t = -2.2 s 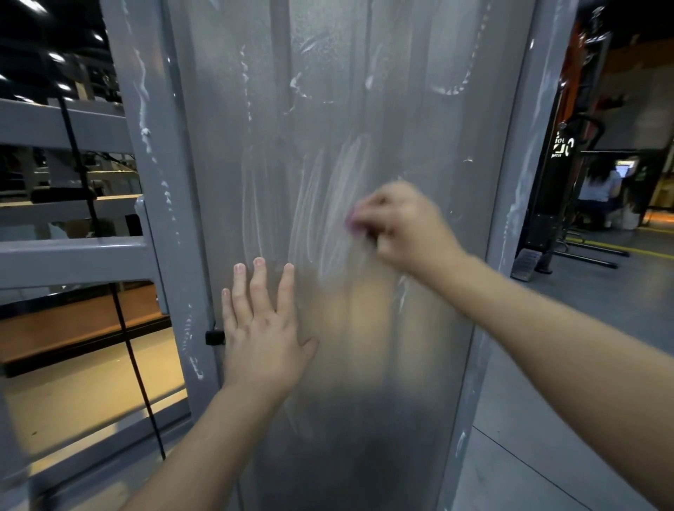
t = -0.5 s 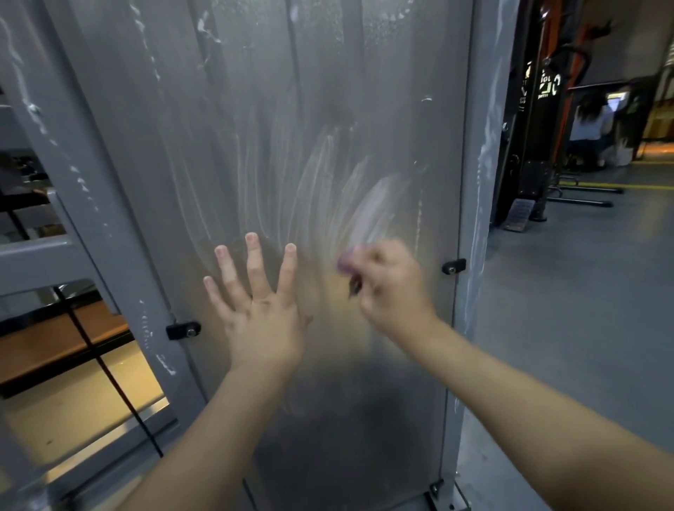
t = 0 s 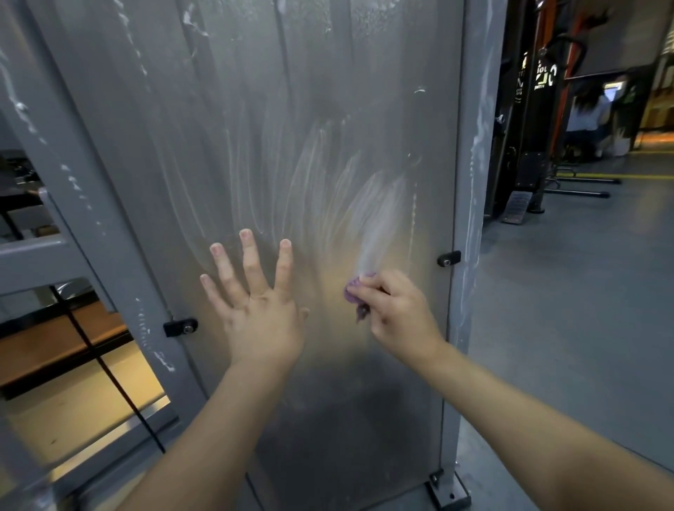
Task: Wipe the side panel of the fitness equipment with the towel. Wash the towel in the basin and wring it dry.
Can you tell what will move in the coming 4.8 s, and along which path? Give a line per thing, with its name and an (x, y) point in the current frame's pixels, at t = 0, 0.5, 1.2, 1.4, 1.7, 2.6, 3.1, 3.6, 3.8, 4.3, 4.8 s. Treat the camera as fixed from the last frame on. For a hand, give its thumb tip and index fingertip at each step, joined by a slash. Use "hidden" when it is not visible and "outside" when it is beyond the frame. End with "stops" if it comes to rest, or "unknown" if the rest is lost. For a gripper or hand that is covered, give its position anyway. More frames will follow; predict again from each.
small purple towel: (358, 296) (386, 303) (419, 207) (391, 286) (417, 183) (379, 224) (367, 233) (374, 456) outside outside outside
left hand: (308, 305)/(279, 239) (308, 308)/(278, 238) (306, 307)/(278, 238) (307, 309)/(281, 239) (307, 308)/(279, 238) (308, 302)/(279, 236) (303, 311)/(279, 236) (333, 454)/(328, 427) outside outside outside
right hand: (365, 288)/(350, 284) (391, 292)/(382, 303) (425, 201)/(413, 204) (397, 280)/(388, 285) (431, 178)/(415, 179) (383, 216)/(373, 222) (373, 221)/(366, 228) (374, 440)/(367, 445) outside outside outside

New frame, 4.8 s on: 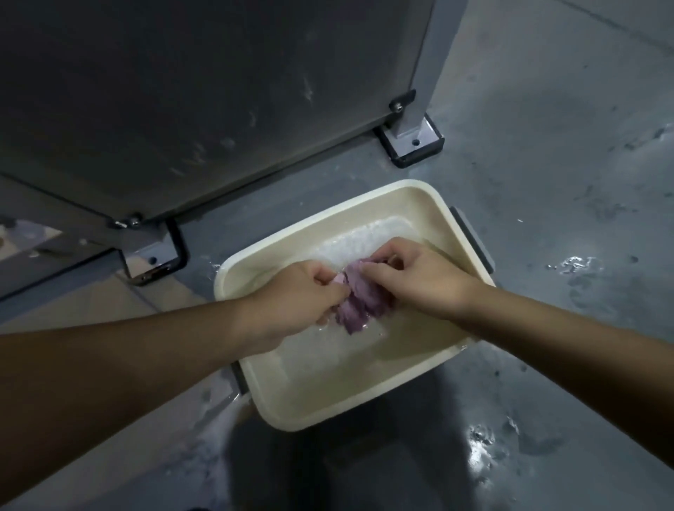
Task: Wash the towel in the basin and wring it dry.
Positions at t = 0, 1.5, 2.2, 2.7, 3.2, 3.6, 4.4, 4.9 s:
small purple towel: (361, 297) (346, 291) (349, 297) (359, 274) (378, 282) (355, 282) (336, 304) (323, 297)
left hand: (344, 285)/(341, 289) (336, 279)/(334, 291) (337, 301)/(347, 295) (346, 298)/(354, 291) (344, 267)/(367, 282) (340, 278)/(348, 283) (339, 269)/(344, 278) (324, 273)/(319, 283)
right hand: (365, 265)/(370, 270) (351, 254)/(349, 293) (358, 295)/(355, 295) (371, 268)/(369, 261) (384, 261)/(389, 269) (373, 281)/(370, 297) (343, 238)/(342, 288) (331, 261)/(335, 304)

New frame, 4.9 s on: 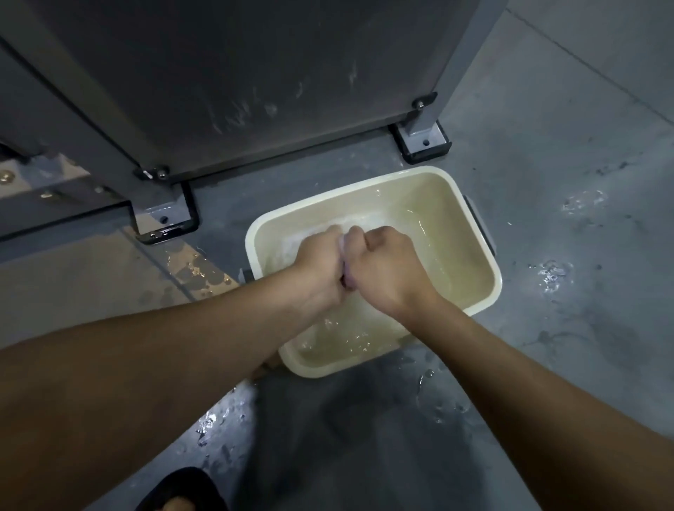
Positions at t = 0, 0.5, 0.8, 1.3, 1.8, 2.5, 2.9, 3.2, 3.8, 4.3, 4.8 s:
small purple towel: (344, 263) (379, 257) (382, 277) (390, 253) (373, 258) (383, 269) (390, 267) (388, 254) (384, 254) (400, 246) (389, 273)
left hand: (343, 244)/(343, 249) (371, 216)/(381, 251) (362, 273)/(379, 274) (363, 222)/(388, 243) (354, 227)/(366, 247) (376, 247)/(380, 251) unknown
right hand: (358, 229)/(357, 269) (380, 213)/(387, 254) (389, 271)/(394, 275) (399, 207)/(393, 245) (377, 199)/(385, 255) (393, 218)/(385, 253) (394, 224)/(391, 240) (405, 211)/(399, 242) (385, 237)/(397, 243) (414, 193)/(403, 238) (397, 194)/(414, 233)

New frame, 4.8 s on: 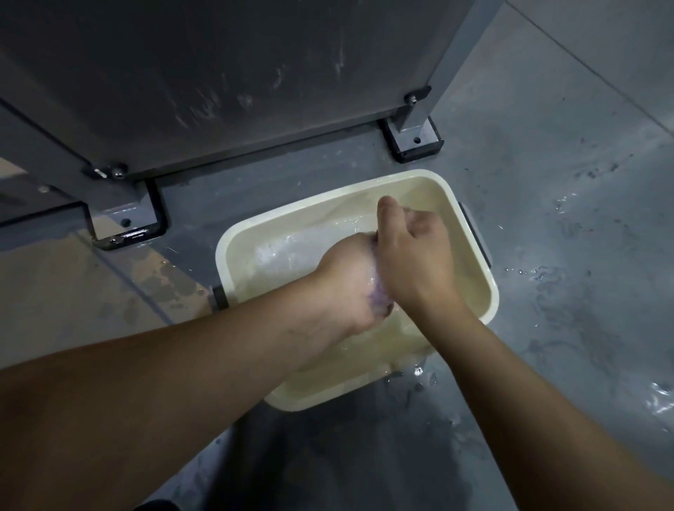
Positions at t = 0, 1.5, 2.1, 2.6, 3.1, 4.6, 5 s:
small purple towel: (379, 290) (375, 288) (369, 295) (369, 288) (363, 280) (377, 291) (362, 265)
left hand: (380, 262)/(376, 264) (358, 288)/(373, 287) (362, 288)/(373, 287) (350, 291)/(372, 293) (335, 279)/(360, 282) (379, 232)/(391, 250) (345, 258)/(366, 266)
right hand: (389, 202)/(408, 248) (373, 266)/(371, 270) (379, 285)/(380, 282) (388, 275)/(388, 286) (388, 269)/(379, 263) (399, 197)/(406, 251) (369, 253)/(383, 258)

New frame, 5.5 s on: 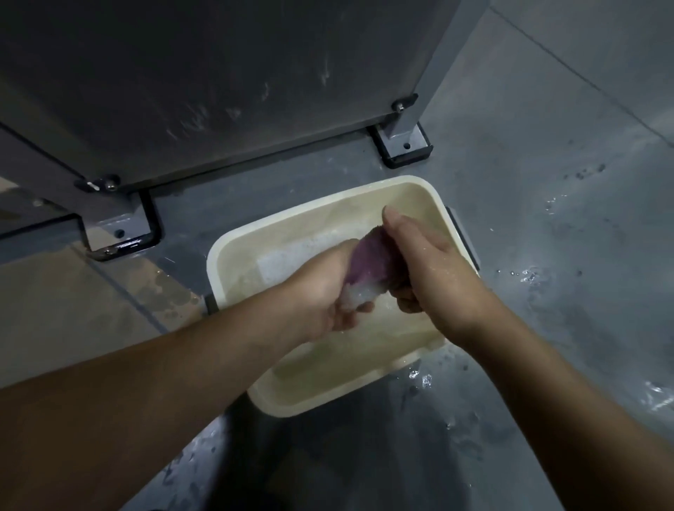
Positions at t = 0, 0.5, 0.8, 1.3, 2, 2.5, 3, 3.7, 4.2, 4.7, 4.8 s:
small purple towel: (373, 268) (365, 301) (362, 290) (358, 274) (359, 281) (357, 287) (367, 274) (365, 277) (363, 279) (363, 273) (352, 273)
left hand: (368, 248)/(380, 269) (379, 251)/(373, 274) (369, 253)/(382, 262) (339, 275)/(354, 269) (356, 245)/(363, 261) (352, 238)/(367, 262) (361, 240)/(357, 248) (349, 266)/(343, 269) (369, 261)/(364, 261) (360, 258)/(365, 260) (363, 239)/(364, 252)
right hand: (386, 206)/(387, 261) (362, 222)/(370, 271) (372, 206)/(370, 260) (374, 261)/(375, 263) (363, 207)/(362, 291) (378, 210)/(372, 267) (372, 240)/(374, 262) (377, 285)/(380, 275) (372, 213)/(383, 271) (373, 223)/(367, 257) (371, 204)/(365, 244)

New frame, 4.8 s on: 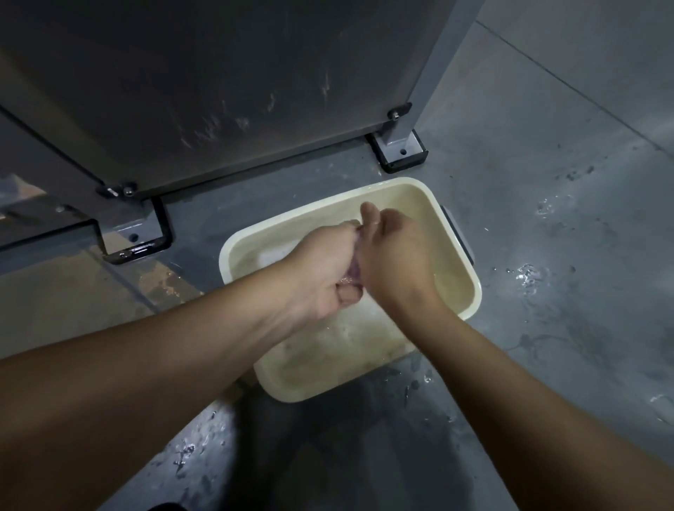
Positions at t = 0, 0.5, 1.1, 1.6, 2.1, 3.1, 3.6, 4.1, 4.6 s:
small purple towel: (354, 268) (370, 277) (372, 263) (361, 259) (364, 263) (362, 274) (370, 276) (366, 273) (370, 290)
left hand: (363, 236)/(365, 246) (357, 264)/(380, 258) (392, 244)/(412, 250) (396, 287)/(385, 272) (379, 289)/(379, 280) (376, 310)/(364, 289) (373, 306)/(363, 295) (345, 287)/(341, 295) (372, 330)/(356, 306)
right hand: (371, 203)/(366, 240) (385, 233)/(375, 237) (399, 233)/(393, 242) (426, 248)/(392, 252) (384, 257)/(381, 259) (373, 270)/(360, 256) (381, 269)/(384, 269) (364, 257)/(375, 273) (377, 285)/(392, 292)

